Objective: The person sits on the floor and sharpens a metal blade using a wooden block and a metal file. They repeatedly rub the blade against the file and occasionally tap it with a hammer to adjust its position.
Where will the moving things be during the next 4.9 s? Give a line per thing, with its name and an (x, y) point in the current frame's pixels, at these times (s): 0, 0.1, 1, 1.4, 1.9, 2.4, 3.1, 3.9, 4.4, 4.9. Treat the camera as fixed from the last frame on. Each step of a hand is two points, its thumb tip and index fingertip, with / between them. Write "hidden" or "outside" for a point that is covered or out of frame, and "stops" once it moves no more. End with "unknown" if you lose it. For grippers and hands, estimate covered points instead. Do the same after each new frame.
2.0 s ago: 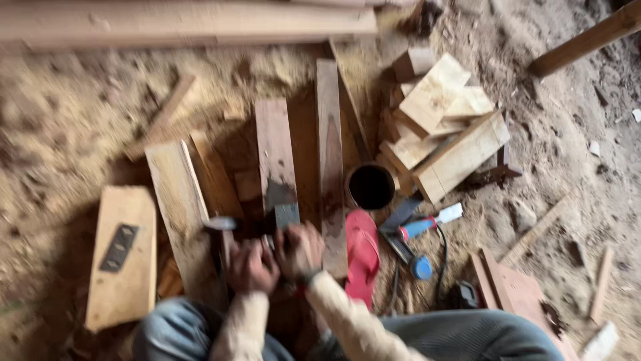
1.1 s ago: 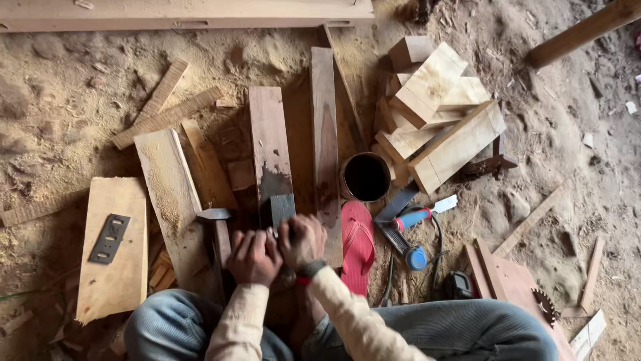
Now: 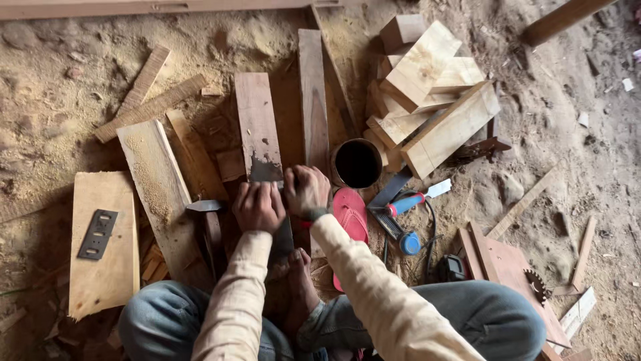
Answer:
flat metal blade: (279, 186) (279, 184) (275, 182) (273, 185) (271, 185) (274, 191) (279, 195) (281, 220) (279, 210) (278, 189)
left hand: (271, 186)/(271, 193) (272, 189)/(271, 194) (267, 185)/(267, 194) (262, 187)/(263, 194) (266, 192)/(265, 198) (265, 194)/(267, 201) (272, 198)/(271, 202) (276, 210)/(276, 211) (271, 204)/(270, 206) (273, 193)/(270, 193)
right hand: (289, 173)/(294, 183) (290, 176)/(296, 182) (285, 175)/(293, 179) (277, 175)/(283, 177) (278, 174)/(282, 172) (283, 179)/(291, 184) (290, 184)/(295, 190) (293, 202)/(299, 207) (290, 196)/(294, 198) (291, 177)/(297, 176)

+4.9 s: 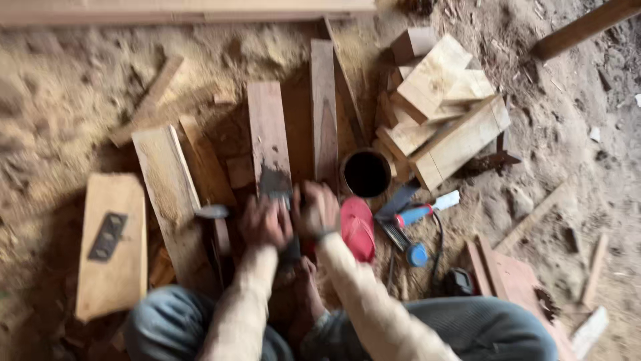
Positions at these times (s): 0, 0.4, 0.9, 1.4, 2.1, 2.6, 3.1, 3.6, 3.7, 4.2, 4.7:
flat metal blade: (285, 203) (286, 221) (278, 208) (273, 200) (275, 231) (280, 244) (282, 242) (283, 243) (280, 214) (291, 201) (291, 205)
left hand: (280, 207)/(278, 207) (280, 212)/(279, 218) (272, 212)/(273, 214) (265, 208)/(264, 216) (266, 232)/(266, 236) (271, 240)/(272, 248) (273, 233)/(273, 240) (273, 239)/(275, 242) (274, 222)/(276, 225) (284, 208)/(283, 216) (284, 205)/(284, 212)
right hand: (298, 190)/(305, 190) (296, 205)/(301, 207) (291, 203)/(297, 205) (283, 197)/(291, 194) (284, 214)/(290, 216) (289, 225)/(297, 228) (290, 220)/(297, 216) (291, 223)/(300, 226) (293, 206)/(301, 204) (299, 193)/(307, 200) (300, 193)/(306, 195)

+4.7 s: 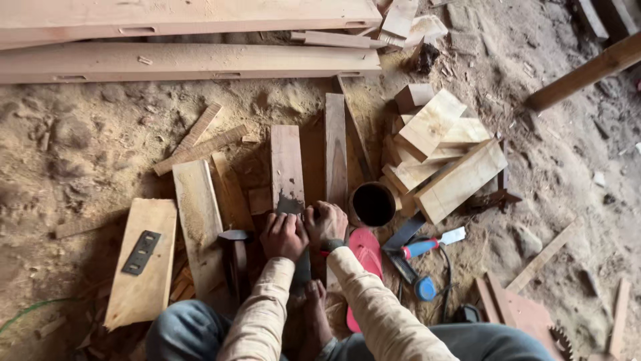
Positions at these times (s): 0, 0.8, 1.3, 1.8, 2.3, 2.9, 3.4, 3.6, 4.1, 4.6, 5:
flat metal blade: (301, 217) (296, 205) (293, 207) (285, 214) (287, 216) (279, 233) (277, 246) (272, 217) (286, 209) (293, 214) (293, 210)
left hand: (294, 215)/(293, 222) (292, 213)/(290, 216) (288, 210)/(286, 215) (281, 219)/(281, 223) (280, 217)/(279, 220) (274, 232)/(274, 235) (271, 237)/(271, 240) (270, 226)/(269, 231) (282, 215)/(281, 217) (288, 216)/(287, 220) (290, 215)/(289, 214)
right hand: (308, 206)/(314, 209) (304, 201)/(311, 205) (301, 202)/(308, 200) (296, 207)/(302, 209) (292, 204)/(299, 211) (286, 221)/(295, 225) (284, 226)/(292, 231) (282, 208)/(290, 209) (293, 199)/(301, 205) (301, 201)/(308, 207) (303, 198)/(308, 203)

